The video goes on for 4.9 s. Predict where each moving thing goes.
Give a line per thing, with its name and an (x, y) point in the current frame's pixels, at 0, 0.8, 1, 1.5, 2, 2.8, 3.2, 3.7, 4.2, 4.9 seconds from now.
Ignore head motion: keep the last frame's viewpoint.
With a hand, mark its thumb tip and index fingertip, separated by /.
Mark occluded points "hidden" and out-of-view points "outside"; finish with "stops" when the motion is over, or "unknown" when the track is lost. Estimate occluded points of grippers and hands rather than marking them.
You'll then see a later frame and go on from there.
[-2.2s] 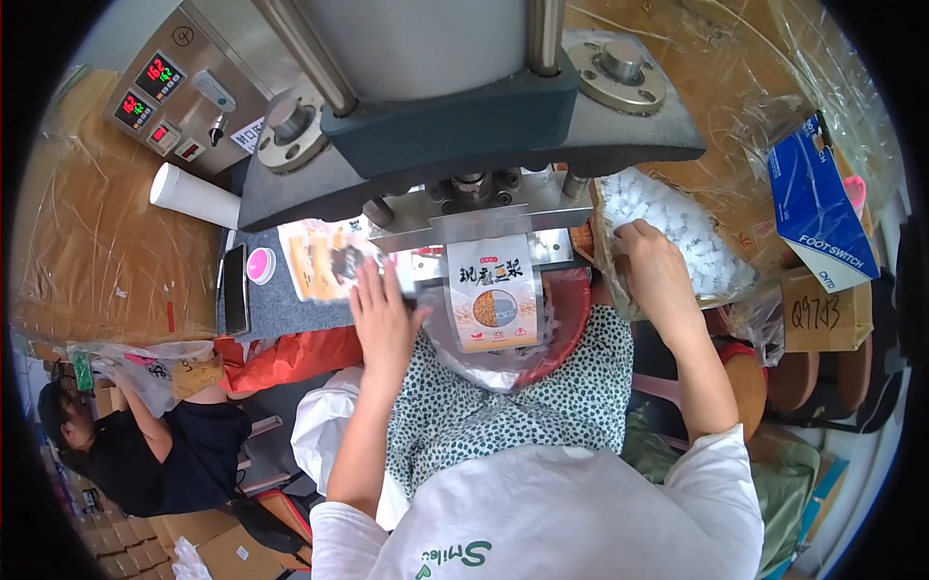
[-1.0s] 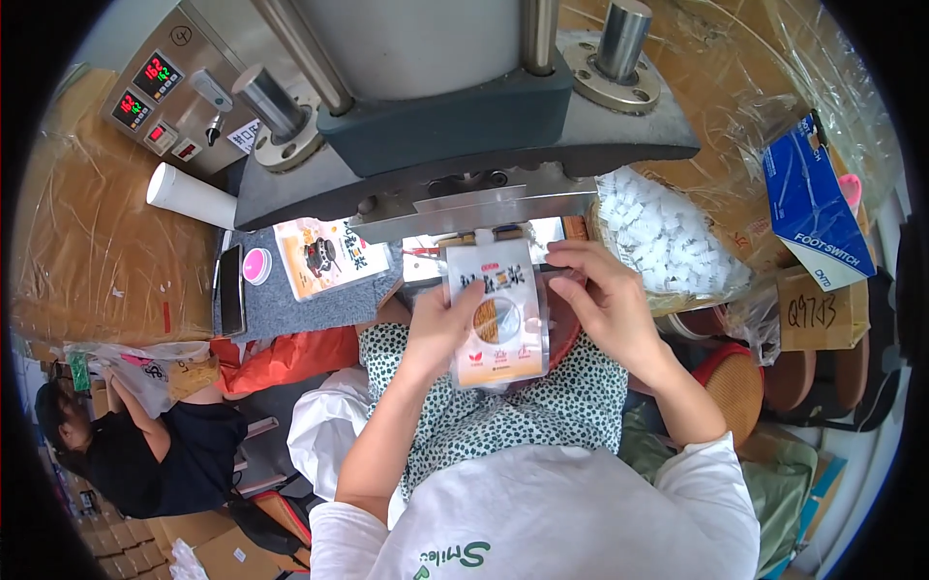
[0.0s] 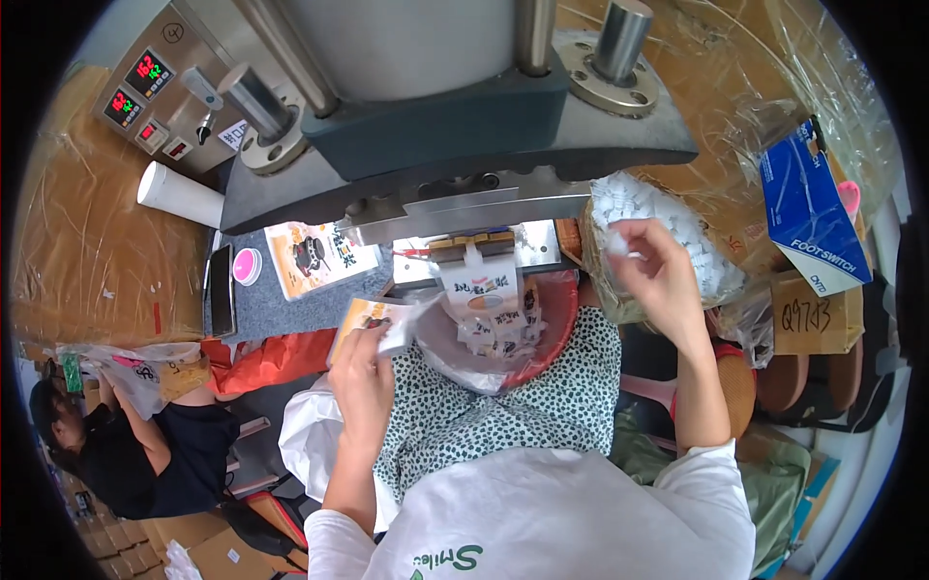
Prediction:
printed soy milk pouch: (377, 326) (480, 309) (482, 305) (479, 298) hidden hidden hidden hidden hidden hidden
printed soy milk pouch: (318, 255) (318, 255) (318, 255) (350, 296) (463, 343) (482, 291) (482, 291) hidden hidden hidden
printed soy milk pouch: hidden hidden hidden (315, 253) (315, 253) (343, 269) (379, 314) (478, 322) (485, 306) (471, 270)
printed soy milk pouch: hidden hidden hidden hidden hidden hidden (316, 254) (316, 254) (316, 254) (418, 341)
white plastic spout: (618, 245) (470, 238) hidden hidden hidden hidden hidden hidden hidden hidden
white plastic spout: hidden hidden hidden (616, 250) (486, 320) (475, 267) (470, 242) hidden hidden hidden
white plastic spout: hidden hidden hidden hidden hidden hidden (573, 269) (502, 299) (489, 276) (470, 240)
left hand: (380, 350)/(384, 326) (472, 285)/(482, 295) (450, 278)/(446, 278) (359, 332)/(361, 307) (440, 357)/(450, 338) (387, 304)/(357, 267) (369, 342)/(374, 320) (455, 345)/(456, 337) (457, 292)/(458, 295) (406, 363)/(416, 333)
right hand: (611, 263)/(608, 239) (570, 274)/(567, 248) (607, 241)/(600, 216) (616, 250)/(614, 236) (500, 320)/(480, 298) (616, 248)/(613, 229) (580, 282)/(572, 261) (507, 306)/(494, 284) (606, 241)/(603, 228) (473, 334)/(466, 309)

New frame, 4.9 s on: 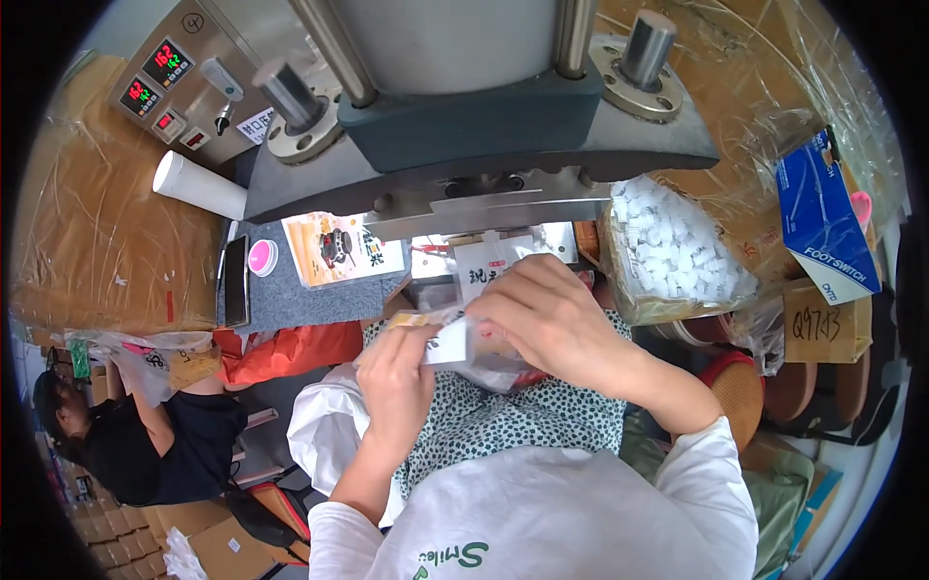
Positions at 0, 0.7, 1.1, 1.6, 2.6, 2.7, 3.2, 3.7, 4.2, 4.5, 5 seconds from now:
printed soy milk pouch: (436, 336) (504, 299) (504, 299) (504, 299) hidden hidden hidden hidden hidden hidden hidden
printed soy milk pouch: (341, 246) (341, 246) (360, 269) (370, 280) (498, 320) (502, 320) (498, 307) (501, 293) hidden hidden hidden
printed soy milk pouch: hidden hidden hidden (332, 243) (332, 243) (332, 243) (332, 243) (364, 283) (474, 329) (499, 310) (500, 303)
printed soy milk pouch: hidden hidden hidden hidden hidden hidden hidden (332, 242) (332, 242) (332, 242) (356, 259)
white plastic spout: hidden hidden hidden (631, 249) (527, 300) (529, 301) hidden hidden hidden hidden hidden
white plastic spout: hidden hidden hidden hidden hidden hidden hidden (642, 250) (501, 303) (495, 238) hidden
left hand: (421, 358)/(433, 329) (455, 268)/(447, 260) (387, 304)/(377, 268) (375, 313)/(376, 280) (467, 340)/(475, 323) (476, 338)/(479, 322) (485, 276)/(495, 281) (375, 313)/(372, 294) (448, 345)/(454, 332) (491, 295)/(496, 299) (406, 292)/(379, 257)
right hand: (490, 331)/(485, 306) (636, 262)/(636, 249) (636, 266)/(632, 247) (641, 259)/(636, 239) (531, 313)/(527, 293) (535, 310)/(533, 291) (617, 255)/(620, 232) (633, 250)/(632, 239) (509, 306)/(499, 285) (576, 271)/(577, 240) (632, 254)/(629, 235)

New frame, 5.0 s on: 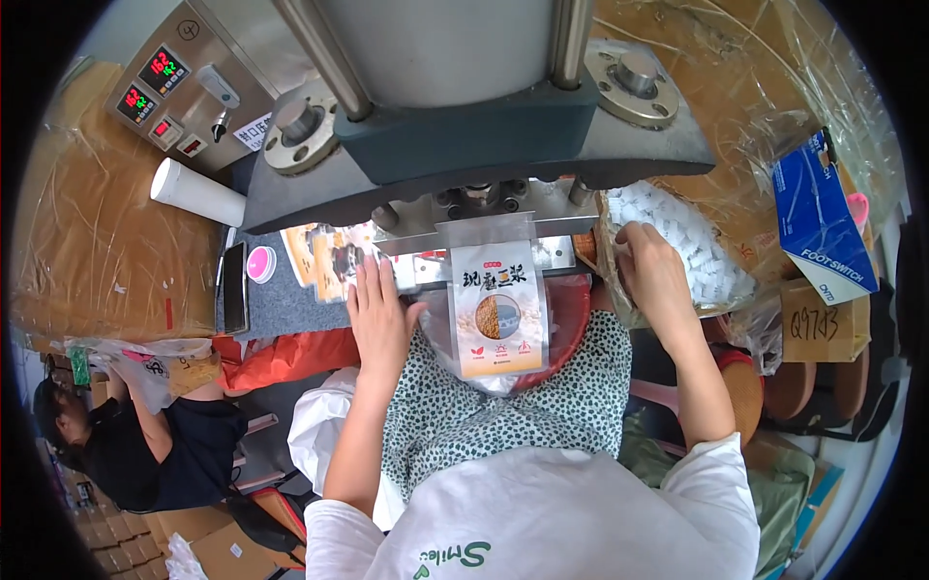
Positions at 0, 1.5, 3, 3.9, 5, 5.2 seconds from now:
printed soy milk pouch: (353, 265) (496, 303) hidden hidden hidden hidden
printed soy milk pouch: hidden (325, 245) (491, 323) (491, 313) hidden hidden
printed soy milk pouch: hidden hidden (331, 262) (413, 329) (494, 304) (494, 304)
printed soy milk pouch: hidden hidden hidden (335, 261) (362, 298) (396, 318)
white plastic spout: hidden (638, 257) (488, 246) hidden hidden hidden
white plastic spout: hidden hidden hidden hidden (636, 242) (577, 278)
left hand: (403, 297)/(376, 263) (397, 250)/(389, 244) (486, 294)/(495, 301) (397, 355)/(403, 327) (371, 323)/(370, 302) (384, 345)/(389, 322)
right hand: (629, 256)/(626, 237) (640, 270)/(642, 243) (561, 292)/(555, 265) (503, 315)/(498, 295) (635, 246)/(635, 221) (575, 295)/(573, 266)

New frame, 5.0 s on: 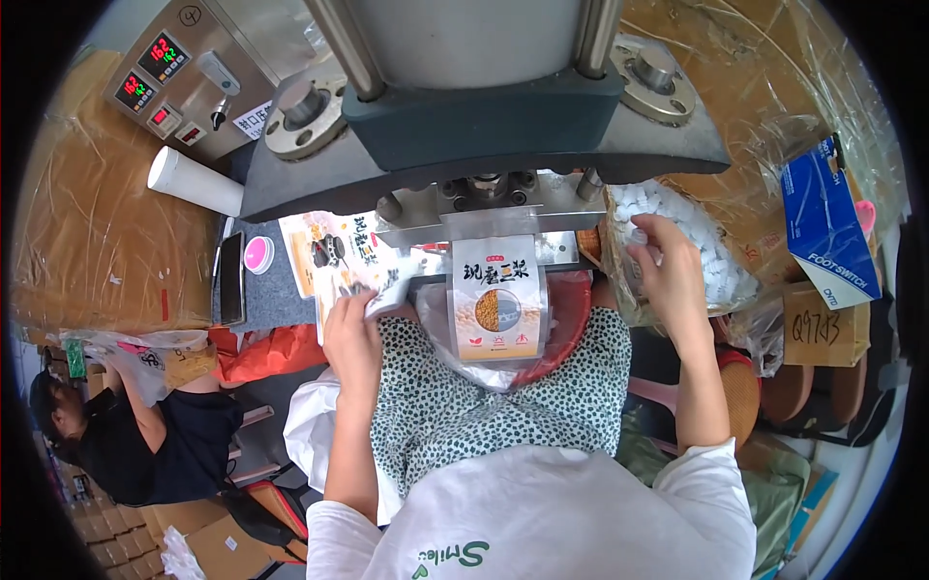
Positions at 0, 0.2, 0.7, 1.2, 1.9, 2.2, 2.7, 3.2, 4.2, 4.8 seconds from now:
printed soy milk pouch: (363, 290) (398, 311) (478, 335) (498, 320) (496, 289) (496, 289) hidden hidden hidden hidden
printed soy milk pouch: (331, 246) (331, 246) (331, 246) (331, 246) (361, 291) (407, 322) (487, 332) (503, 328) (497, 303) hidden
printed soy milk pouch: hidden hidden hidden hidden (336, 249) (336, 249) (336, 249) (336, 249) (371, 284) (475, 339)
white plastic spout: (640, 239) (583, 274) (515, 305) (497, 241) (493, 239) (491, 238) hidden hidden hidden hidden
white plastic spout: hidden hidden hidden hidden (647, 248) (518, 289) (514, 302) (511, 270) hidden hidden
white plastic spout: hidden hidden hidden hidden hidden hidden hidden hidden (625, 245) (516, 310)
left hand: (371, 316)/(370, 295) (384, 338)/(390, 315) (439, 350)/(448, 331) (489, 306)/(495, 313) (376, 316)/(376, 291) (402, 346)/(413, 313) (458, 350)/(472, 329) (494, 328)/(493, 329) (379, 314)/(374, 279) (439, 352)/(453, 329)
right hand: (639, 243)/(640, 219) (579, 291)/(578, 262) (505, 323)/(501, 298) (547, 298)/(550, 250) (636, 256)/(639, 239) (524, 300)/(507, 277) (509, 315)/(510, 297) (532, 296)/(535, 256) (631, 254)/(629, 235) (524, 319)/(516, 292)

